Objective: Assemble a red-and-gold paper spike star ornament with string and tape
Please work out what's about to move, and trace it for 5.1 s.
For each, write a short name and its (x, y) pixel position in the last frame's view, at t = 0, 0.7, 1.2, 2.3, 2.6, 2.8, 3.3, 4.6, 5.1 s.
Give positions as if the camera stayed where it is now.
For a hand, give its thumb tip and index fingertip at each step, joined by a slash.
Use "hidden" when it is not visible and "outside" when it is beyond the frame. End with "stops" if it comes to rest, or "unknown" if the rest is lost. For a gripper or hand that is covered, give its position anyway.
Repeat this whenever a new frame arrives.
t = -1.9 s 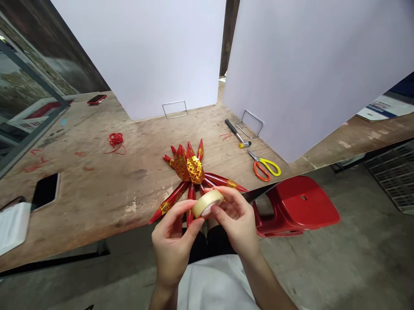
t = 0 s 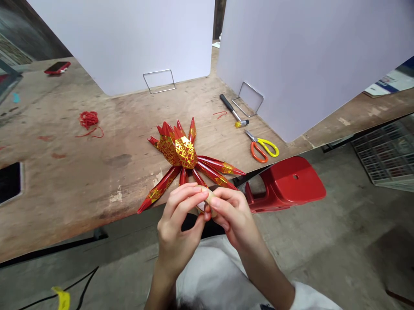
roll of clear tape: (206, 202) (203, 206) (204, 214) (209, 209) (211, 212) (219, 217) (226, 237) (238, 207) (252, 213)
strip of clear tape: hidden hidden hidden hidden hidden hidden (237, 218) (254, 207) (272, 189)
left hand: (202, 208)/(205, 194) (202, 213)/(207, 195) (201, 219)/(208, 202) (208, 221)/(192, 190) (204, 213)/(206, 215) (211, 218)/(212, 230) (227, 221)/(235, 225) (235, 215)/(233, 200) (252, 232)/(250, 219)
right hand: (210, 199)/(206, 208) (214, 206)/(214, 207) (214, 212)/(216, 217) (226, 205)/(222, 206) (228, 206)/(224, 206) (235, 203)/(232, 205) (247, 214)/(240, 218) (263, 210)/(259, 211) (312, 173)/(312, 178)

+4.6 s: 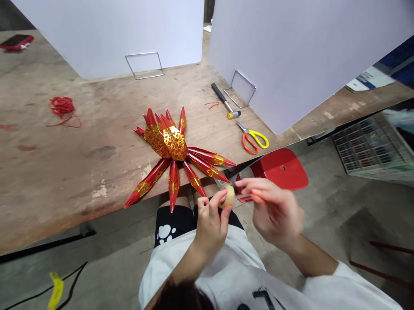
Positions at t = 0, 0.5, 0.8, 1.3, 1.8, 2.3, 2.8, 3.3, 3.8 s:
roll of clear tape: (228, 197) (242, 203) (236, 206) (244, 239) (239, 237) (236, 237) (221, 225) (207, 252) (188, 261)
strip of clear tape: (243, 196) (262, 178) (268, 176) (280, 174) (272, 179) (244, 185) (231, 189) (226, 200) (217, 202)
left hand: (225, 205)/(224, 191) (242, 220)/(240, 208) (247, 210)/(239, 194) (246, 258)/(263, 228) (235, 206)/(238, 209) (245, 228)/(245, 226) (226, 223)/(224, 224) (207, 264)/(213, 272) (177, 267)/(184, 290)
right hand: (252, 199)/(248, 199) (300, 159)/(300, 165) unknown

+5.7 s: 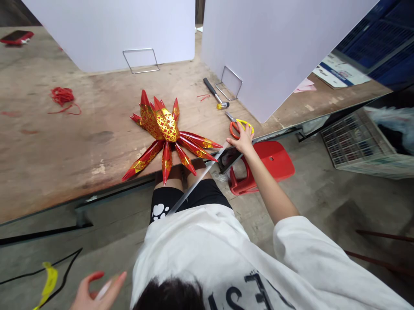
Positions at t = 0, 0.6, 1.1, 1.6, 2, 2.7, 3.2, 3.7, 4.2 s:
roll of clear tape: hidden (119, 294) (119, 300) (119, 306) (113, 298) (116, 295) (116, 294) outside (107, 242)
scissors with orange and yellow handles: (239, 127) (237, 127) (263, 164) (186, 288) outside (169, 303) (230, 205) (233, 155) (235, 113)
strip of clear tape: (194, 185) (199, 187) (207, 185) (202, 195) (194, 192) (196, 189) stops
right hand: (227, 140)/(237, 123) (237, 133)/(241, 129) (253, 160)/(250, 174) outside/(201, 297) outside outside (224, 214)/(228, 211) unknown

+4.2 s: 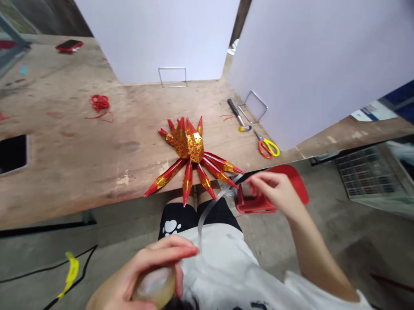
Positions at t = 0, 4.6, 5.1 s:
roll of clear tape: (155, 287) (116, 77) hidden
right hand: (254, 171)/(252, 173) (267, 184)/(268, 179) (253, 183)/(250, 175)

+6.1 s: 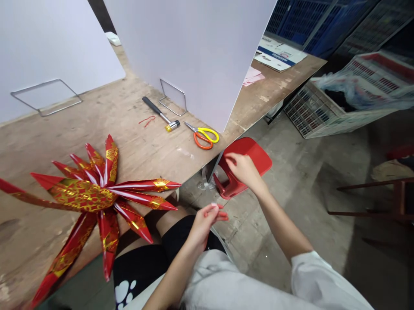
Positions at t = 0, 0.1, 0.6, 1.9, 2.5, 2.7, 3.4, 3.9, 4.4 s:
scissors with orange and yellow handles: (203, 135) (203, 135) (208, 143) (200, 249) (199, 240) (199, 239) (194, 236) (193, 239) (199, 245)
strip of clear tape: hidden hidden (205, 220) (153, 197) (155, 196) (152, 198) (146, 198) (149, 197) (146, 196)
left hand: (219, 206)/(222, 208) (213, 203)/(215, 200) (203, 213)/(179, 178) (168, 193)/(116, 181) (174, 191)/(120, 182) (174, 192)/(115, 185) (168, 191)/(115, 184) (175, 190)/(123, 179) (173, 188)/(125, 177)
right hand: (222, 161)/(218, 159) (213, 145)/(210, 143) (207, 147)/(209, 149) (190, 258)/(194, 244) (184, 243)/(192, 229) (186, 239)/(193, 230) (182, 238)/(191, 233) (183, 240)/(190, 233) (193, 249)/(198, 244)

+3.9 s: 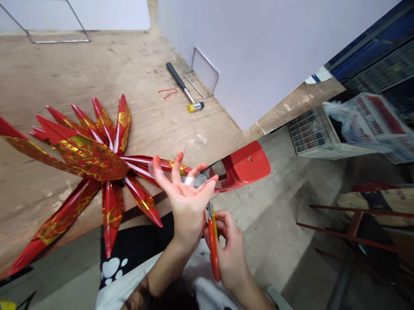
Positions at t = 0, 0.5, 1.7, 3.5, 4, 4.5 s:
scissors with orange and yellow handles: (212, 231) (215, 238) (227, 130) stops
left hand: (217, 180)/(158, 153) (215, 177)/(159, 151) (277, 234)/(235, 194) unknown
right hand: (202, 230)/(209, 224) (209, 240)/(213, 236) (251, 155)/(250, 155) unknown

